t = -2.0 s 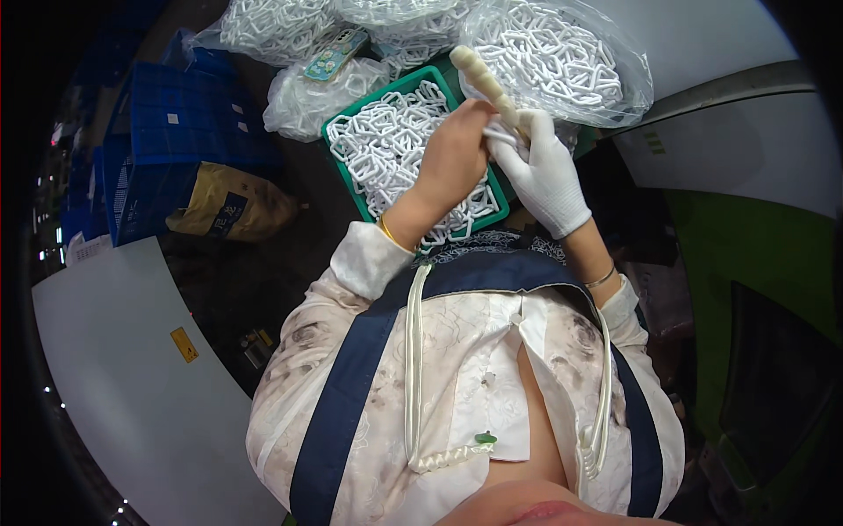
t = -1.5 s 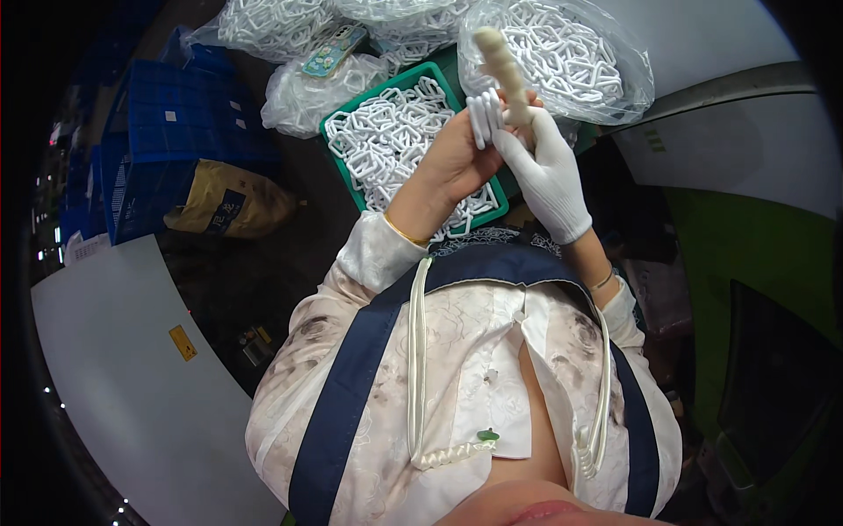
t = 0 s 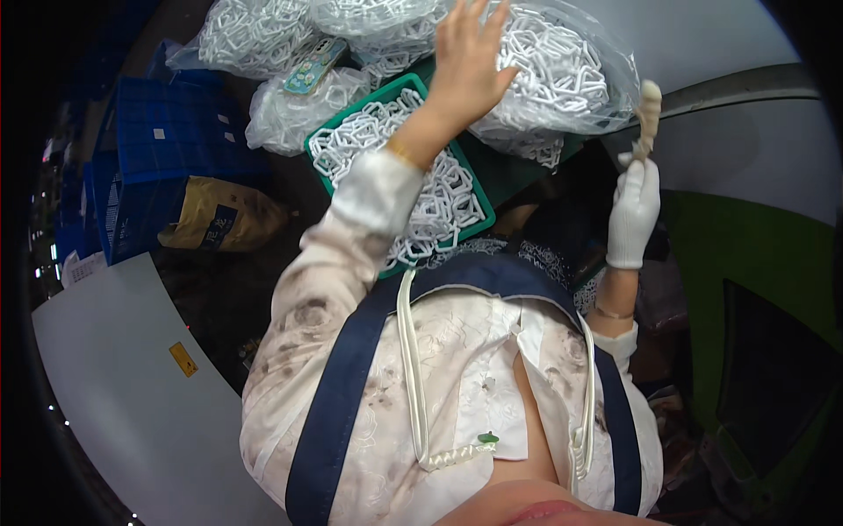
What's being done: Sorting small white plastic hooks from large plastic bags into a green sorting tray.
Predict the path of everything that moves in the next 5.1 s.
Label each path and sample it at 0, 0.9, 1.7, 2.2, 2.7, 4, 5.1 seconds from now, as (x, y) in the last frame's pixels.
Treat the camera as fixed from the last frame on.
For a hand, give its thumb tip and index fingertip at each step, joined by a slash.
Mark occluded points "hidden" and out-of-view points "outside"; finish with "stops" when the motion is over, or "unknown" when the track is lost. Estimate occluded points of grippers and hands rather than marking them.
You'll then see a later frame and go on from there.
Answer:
tape-wrapped wooden stick: (648, 126) (611, 139) (608, 141) (599, 135) (446, 120) (486, 93) (521, 84)
bunch of white plastic hooks: hidden hidden hidden hidden (439, 124) (484, 137) (475, 130)
left hand: (497, 42)/outside (424, 177)/(427, 157) (416, 138)/(421, 126) (412, 101)/(417, 94) (434, 113)/(436, 96) (467, 132)/(476, 103) (465, 128)/(491, 110)
right hand: (638, 164)/(623, 162) (606, 172)/(592, 171) (604, 175)/(591, 175) (596, 173)/(584, 172) (478, 153)/(471, 151) (482, 147)/(493, 137) (492, 139)/(516, 128)

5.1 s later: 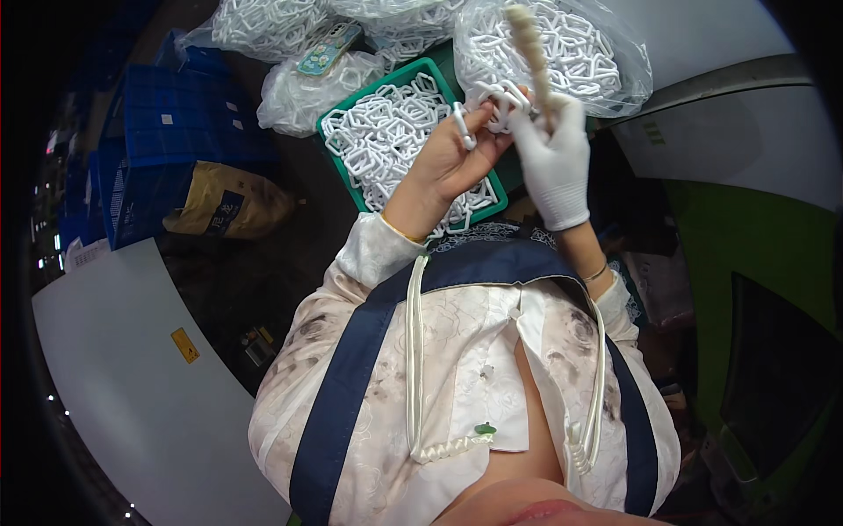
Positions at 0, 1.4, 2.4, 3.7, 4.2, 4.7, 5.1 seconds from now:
tape-wrapped wooden stick: (536, 66) (633, 133) (620, 122) (614, 128) (524, 125) (532, 92) (501, 97)
bunch of white plastic hooks: hidden hidden hidden (460, 149) (446, 124) (495, 120) (486, 115)
left hand: (481, 106)/(506, 90) (448, 158)/(448, 132) (442, 145)/(433, 137) (452, 150)/(466, 137) (433, 137)/(446, 114) (494, 121)/(504, 101) (496, 109)/(501, 95)
right hand: (507, 118)/(531, 108) (620, 163)/(615, 162) (608, 154)/(604, 155) (601, 161)/(600, 158) (537, 160)/(531, 156) (505, 145)/(521, 123) (505, 147)/(519, 126)

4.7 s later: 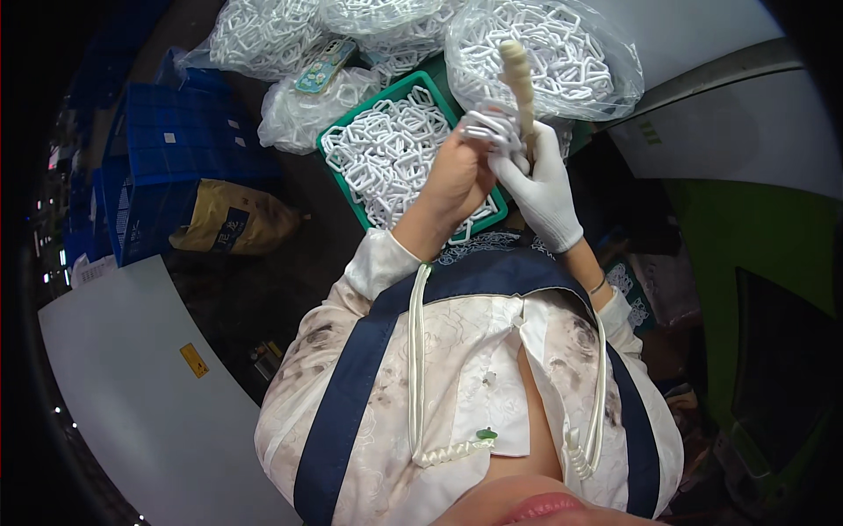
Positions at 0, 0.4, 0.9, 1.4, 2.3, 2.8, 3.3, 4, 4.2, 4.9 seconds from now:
tape-wrapped wooden stick: (524, 99) (493, 106) (535, 80) (512, 85) (779, 122) (651, 93) (646, 79) stops
bunch of white plastic hooks: (489, 129) (480, 124) (486, 124) (478, 122) (414, 24) hidden hidden hidden hidden hidden
left hand: (488, 130)/(497, 109) (490, 117)/(494, 103) (492, 111)/(526, 97) (486, 108)/(527, 92) outside (542, 78)/(559, 51) (553, 70)/(568, 44) (539, 76)/(546, 60) (501, 61)/(491, 61) (537, 18)/(530, 14)
right hand: (499, 154)/(515, 131) (500, 156)/(513, 133) (517, 127)/(514, 119) (494, 151)/(501, 134) (736, 104)/(721, 86) (631, 107)/(646, 113) (626, 99)/(630, 114) (631, 105)/(633, 116) stops

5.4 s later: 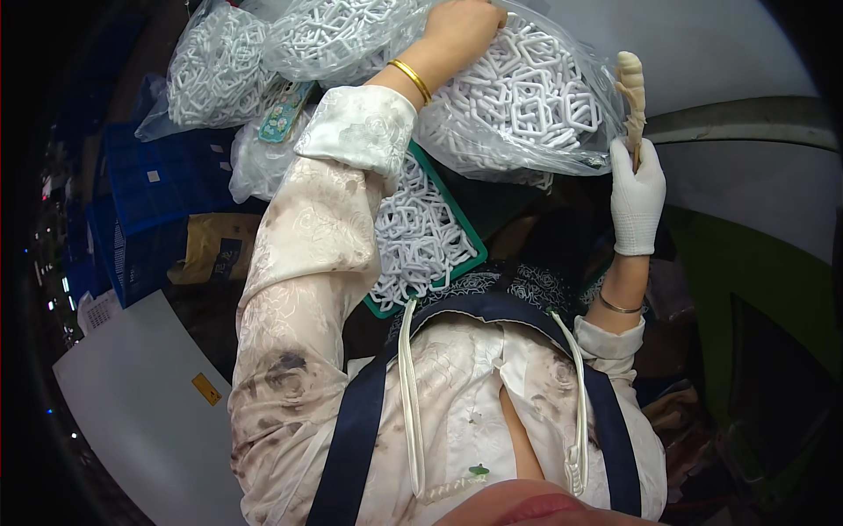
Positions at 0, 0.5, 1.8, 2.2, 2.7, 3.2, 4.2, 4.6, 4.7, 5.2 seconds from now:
tape-wrapped wooden stick: (635, 110) (579, 74) (645, 113) (617, 115) (555, 73) (541, 119) (586, 99) (571, 125) (599, 113) (550, 56)
left hand: (492, 31)/(487, 29) (504, 52)/(498, 50) (487, 89)/(498, 72) (470, 116)/(468, 103) (483, 153)/(483, 138) (462, 162)/(467, 159) (376, 208)/(373, 196) (377, 214)/(374, 202) (375, 214)/(372, 202) (380, 203)/(380, 191)
right hand: (618, 141)/(621, 152) (589, 130)/(584, 127) (640, 152)/(625, 158) (628, 154)/(623, 155) (571, 85)/(579, 94) (567, 124)/(577, 135) (605, 112)/(611, 123) (596, 129)/(608, 140) (618, 120)/(630, 131) (591, 83)/(598, 79)

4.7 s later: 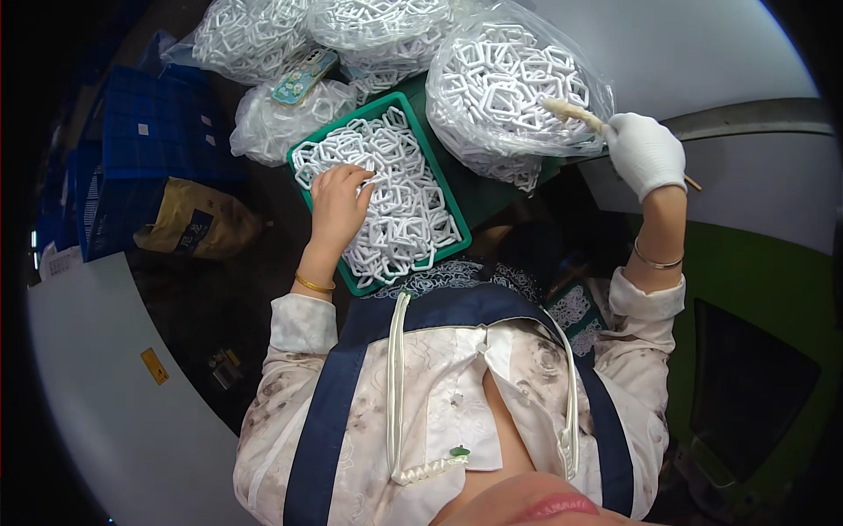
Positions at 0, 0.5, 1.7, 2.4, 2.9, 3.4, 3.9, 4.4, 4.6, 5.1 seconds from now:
tape-wrapped wooden stick: (590, 120) (556, 70) (516, 100) (583, 107) (626, 149) (590, 145) (583, 149) (574, 151) (572, 155) (539, 156)
left hand: (370, 187)/(369, 176) (382, 172)/(385, 161) (502, 113)/(504, 108) (509, 119)/(513, 113) (349, 122)/(347, 113) (368, 173)/(356, 150) (374, 158)/(369, 146) (393, 143)/(399, 129) (389, 151)/(399, 140) (387, 164)/(398, 151)
right hand: (606, 126)/(614, 138) (587, 94)/(592, 94) (553, 131)/(544, 134) (587, 150)/(575, 157) (617, 180)/(606, 183) (579, 178)/(572, 182) (574, 184)/(565, 189) (567, 187)/(561, 191) (562, 191)/(559, 194) (535, 193)/(530, 197)

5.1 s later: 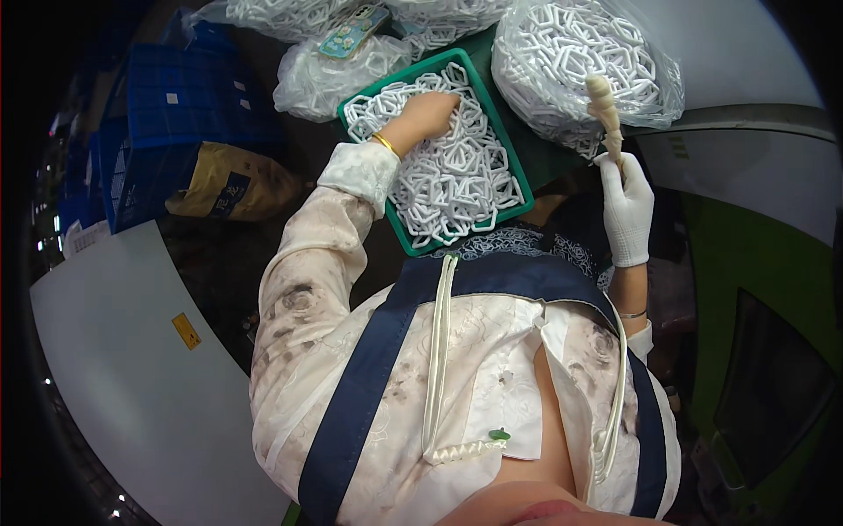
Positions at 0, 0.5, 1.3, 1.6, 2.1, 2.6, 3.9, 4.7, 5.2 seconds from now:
tape-wrapped wooden stick: (610, 122) (547, 108) (513, 87) (517, 109) (539, 79) (583, 68) (640, 69) (640, 104) (631, 111)
bunch of white plastic hooks: hidden (441, 91) (508, 127) (472, 100) (498, 128) (505, 121) hidden hidden hidden
left hand: (442, 122)/(453, 109) (439, 100)/(447, 79) (501, 117)/(496, 87) (472, 84)/(482, 82) (509, 120)/(539, 106) (498, 98)/(529, 86) (454, 138)/(442, 101) (421, 121)/(433, 109) (453, 144)/(458, 131)
right hand: (606, 159)/(599, 163) (563, 145)/(551, 146) (511, 142)/(520, 128) (542, 145)/(538, 145) (525, 135)/(527, 117) (563, 112)/(551, 114) (647, 74)/(650, 87) (659, 140)/(655, 139) (649, 147)/(644, 144)

